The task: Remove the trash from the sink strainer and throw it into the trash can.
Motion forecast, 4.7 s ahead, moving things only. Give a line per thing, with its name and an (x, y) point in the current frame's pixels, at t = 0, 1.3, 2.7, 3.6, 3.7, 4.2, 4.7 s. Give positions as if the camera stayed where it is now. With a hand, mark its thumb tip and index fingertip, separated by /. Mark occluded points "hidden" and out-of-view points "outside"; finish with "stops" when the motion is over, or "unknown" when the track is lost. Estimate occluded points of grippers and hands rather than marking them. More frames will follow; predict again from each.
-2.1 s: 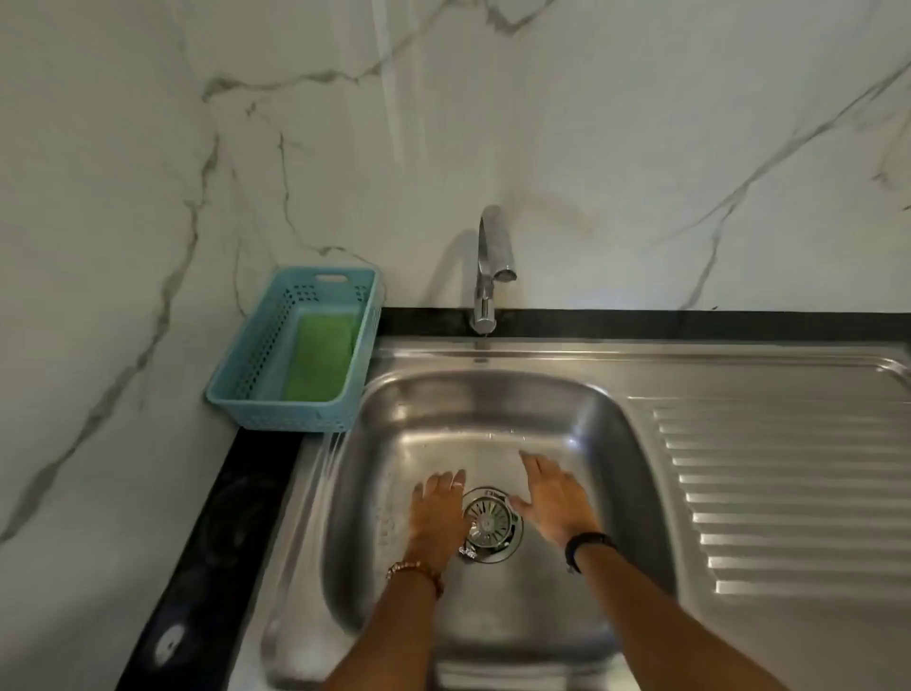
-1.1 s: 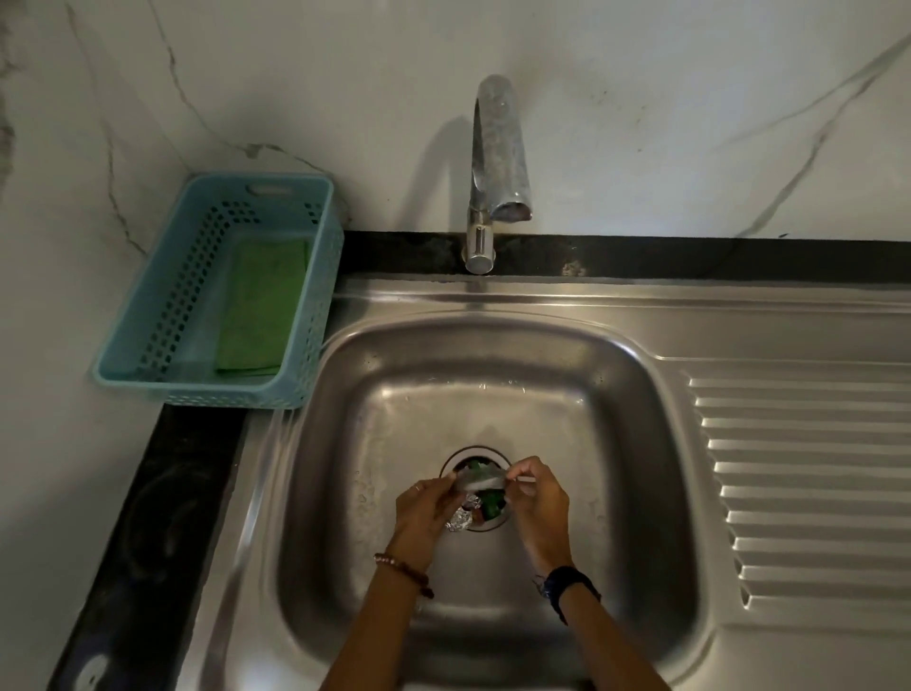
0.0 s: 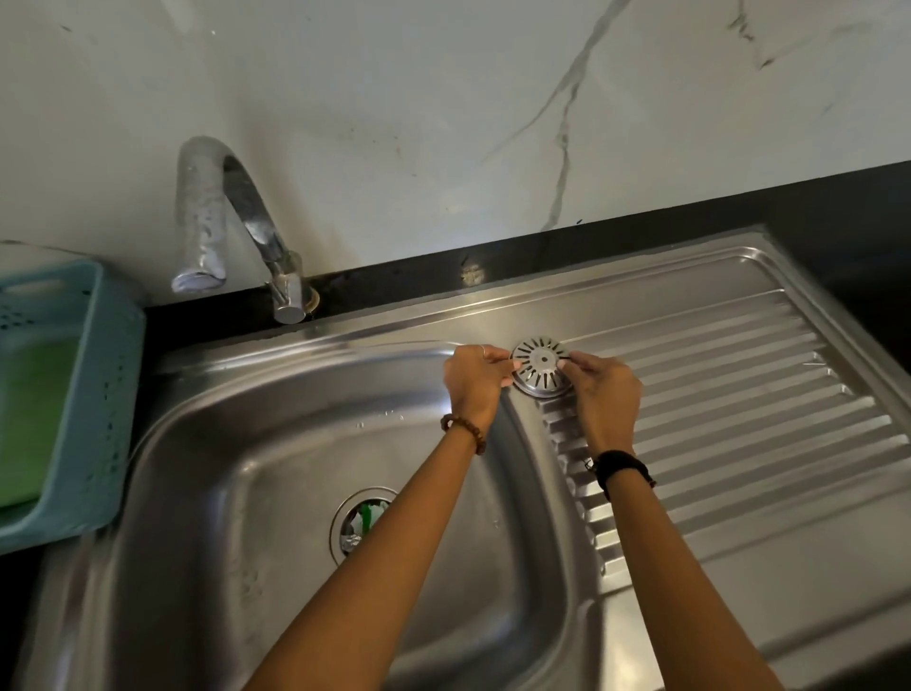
silver and green foil wrappers: (356, 529) (364, 550) outside outside stops
left hand: (516, 361)/(506, 355) (345, 565)/(349, 557) outside outside outside unknown
right hand: (566, 360)/(573, 351) (388, 543)/(392, 517) outside outside outside outside (401, 511)/(393, 519)

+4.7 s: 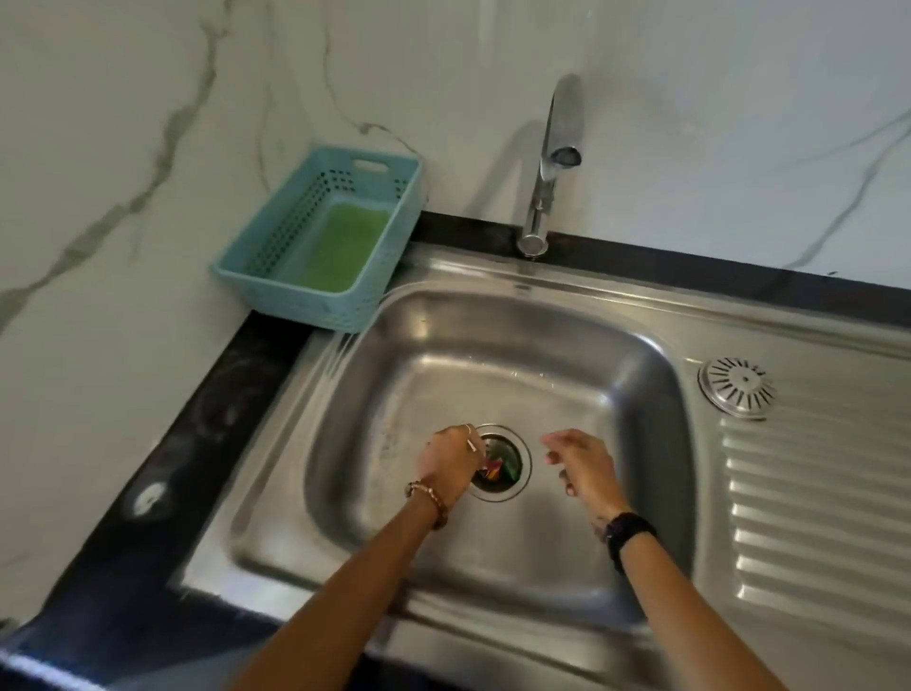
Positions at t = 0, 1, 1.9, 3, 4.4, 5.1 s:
pink and orange wrapper: (491, 469) (468, 450) outside hidden hidden hidden
bright green wrapper: (508, 467) (501, 433) outside hidden hidden hidden
silver and orange wrapper: hidden hidden hidden hidden (467, 444) outside
green and white wrapper: hidden hidden hidden outside (508, 440) outside
left hand: (477, 447)/(485, 450) (457, 446)/(461, 451) outside outside (460, 433)/(462, 436) outside
right hand: (548, 441)/(540, 443) (506, 449)/(505, 461) outside outside (505, 435)/(514, 435) outside

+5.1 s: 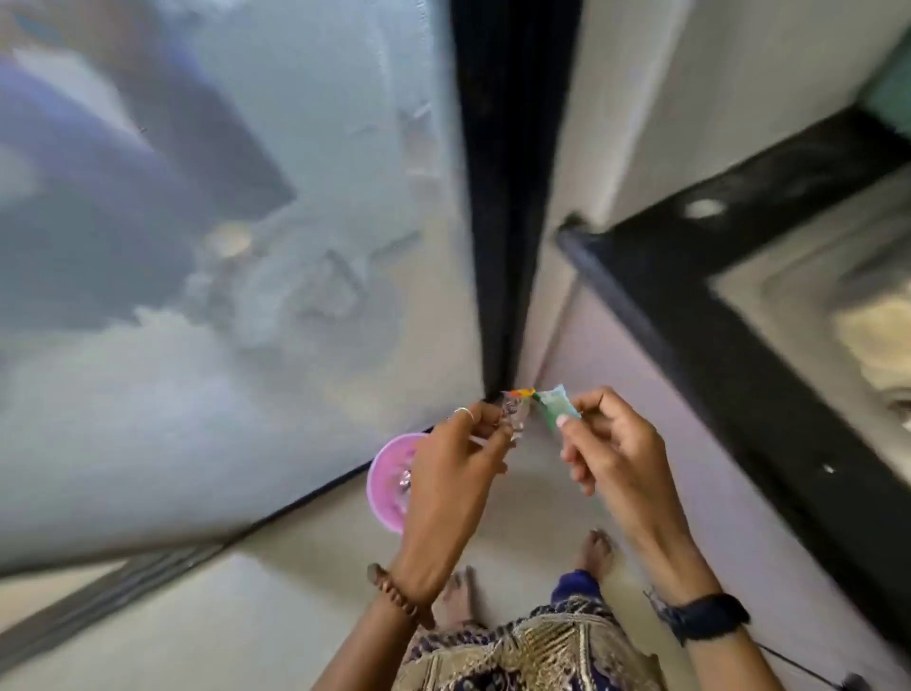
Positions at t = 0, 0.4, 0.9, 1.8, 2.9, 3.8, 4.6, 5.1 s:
silver and orange wrapper: (515, 409) (387, 480) hidden hidden hidden hidden hidden hidden
green and white wrapper: (558, 406) (415, 468) hidden hidden hidden hidden hidden hidden
pink and silver wrapper: hidden hidden hidden outside outside (763, 410) (413, 471) hidden
left hand: (511, 429)/(519, 433) (383, 494)/(388, 483) (398, 486)/(403, 483) outside outside/(896, 388) (714, 414)/(713, 410) (417, 490)/(406, 476) (428, 412)/(423, 440)
right hand: (555, 418)/(555, 423) (417, 471)/(415, 465) (430, 476)/(426, 471) outside (909, 430)/(902, 425) (769, 421)/(766, 412) (431, 479)/(426, 488) (461, 414)/(455, 424)

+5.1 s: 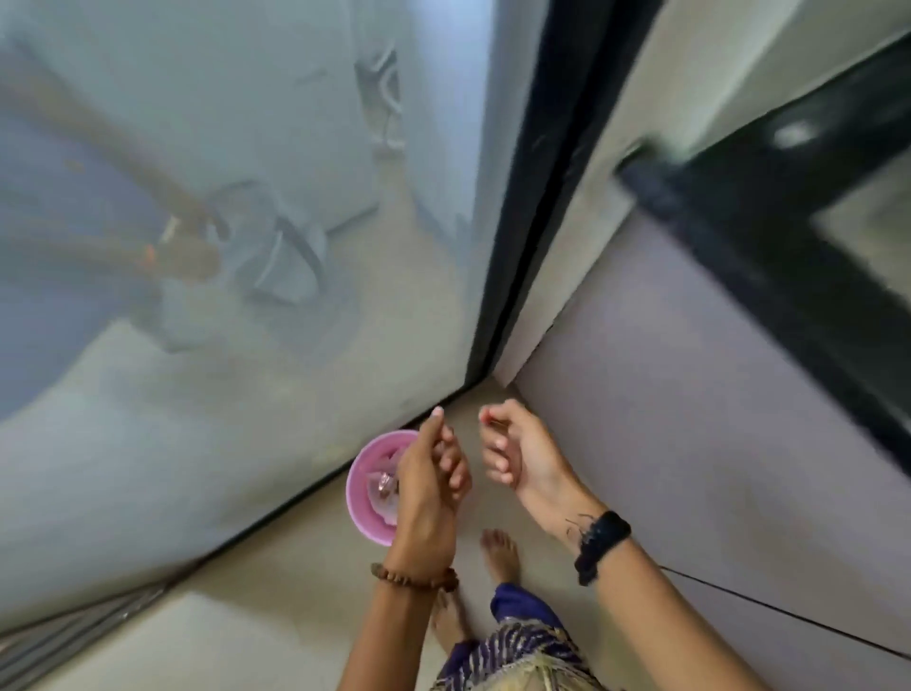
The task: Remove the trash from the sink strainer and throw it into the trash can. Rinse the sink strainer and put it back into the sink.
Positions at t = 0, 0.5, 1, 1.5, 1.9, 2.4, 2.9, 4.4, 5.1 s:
left hand: (444, 412)/(449, 448) outside outside outside outside outside outside outside outside
right hand: (486, 410)/(485, 423) outside outside outside outside outside outside outside outside

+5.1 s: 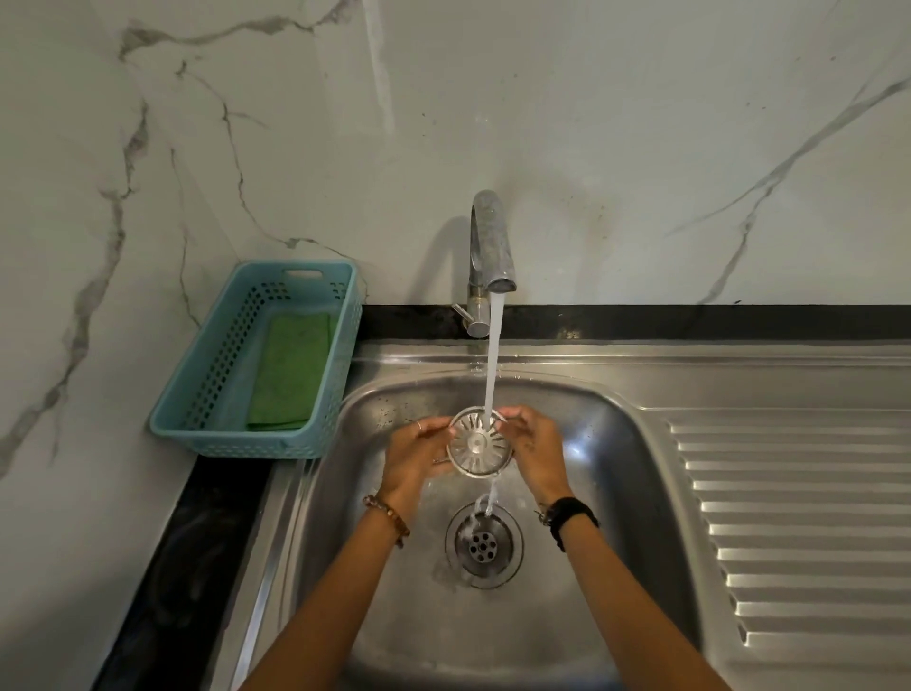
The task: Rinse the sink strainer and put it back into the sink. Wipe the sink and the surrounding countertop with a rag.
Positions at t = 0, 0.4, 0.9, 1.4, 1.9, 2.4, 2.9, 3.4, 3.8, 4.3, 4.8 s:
round metal sink strainer: (478, 442) (490, 426) (477, 448) (495, 436) (483, 449) (496, 484) (492, 530) (483, 546) stops
left hand: (457, 433)/(459, 424) (483, 416)/(481, 415) (462, 455)/(466, 458) (479, 448)/(486, 452) (462, 459)/(468, 457) (471, 496)/(459, 466) (474, 564)/(456, 500) (477, 582)/(464, 538) (461, 545)/(462, 525) (286, 405)/(285, 370) (240, 397)/(242, 373)
right hand: (498, 422)/(490, 415) (497, 420)/(490, 417) (514, 361)/(510, 359) (455, 322)/(452, 307) (487, 390)/(486, 396) (520, 491)/(523, 488) (515, 521)/(521, 518) (498, 543)/(502, 527) (496, 533)/(491, 519) (325, 378)/(316, 371) (289, 363)/(312, 328)

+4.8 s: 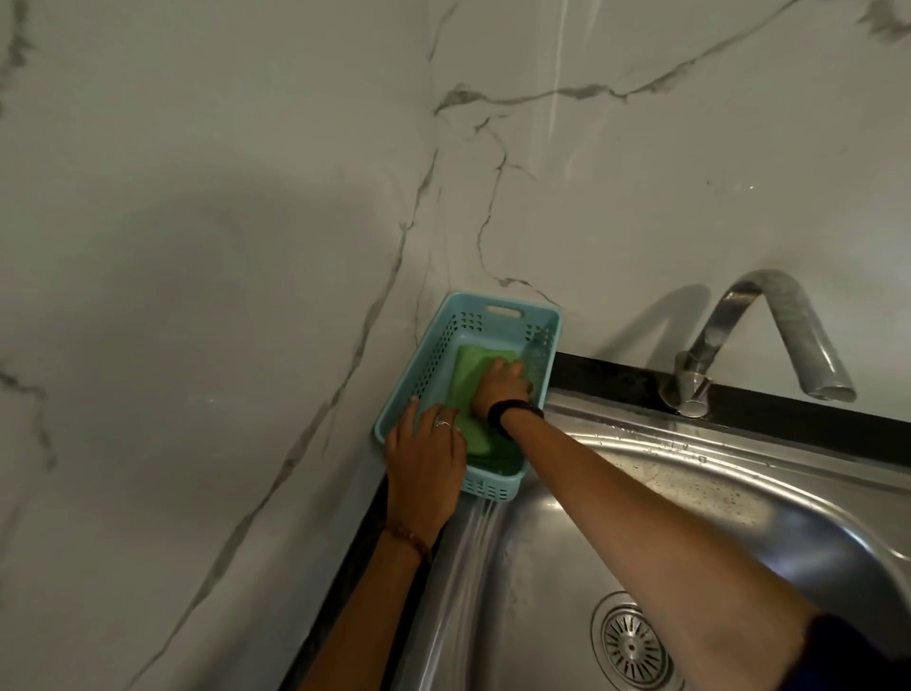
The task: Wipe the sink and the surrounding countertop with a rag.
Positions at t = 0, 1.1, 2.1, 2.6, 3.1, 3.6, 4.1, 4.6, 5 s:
green rag: (481, 399) (750, 499) (586, 429) (576, 439) (565, 450) (698, 457) (622, 429) (858, 525) (695, 464)
left hand: (450, 424)/(450, 399) (638, 464)/(681, 478) (537, 439)/(512, 432) (543, 442)/(517, 437) (537, 458)/(515, 449) (525, 476)/(509, 471) (597, 490)/(596, 425) (577, 461)/(589, 413) (580, 463)/(592, 416)
right hand: (480, 395)/(503, 365) (829, 509)/(784, 484) (505, 424)/(540, 379) unknown

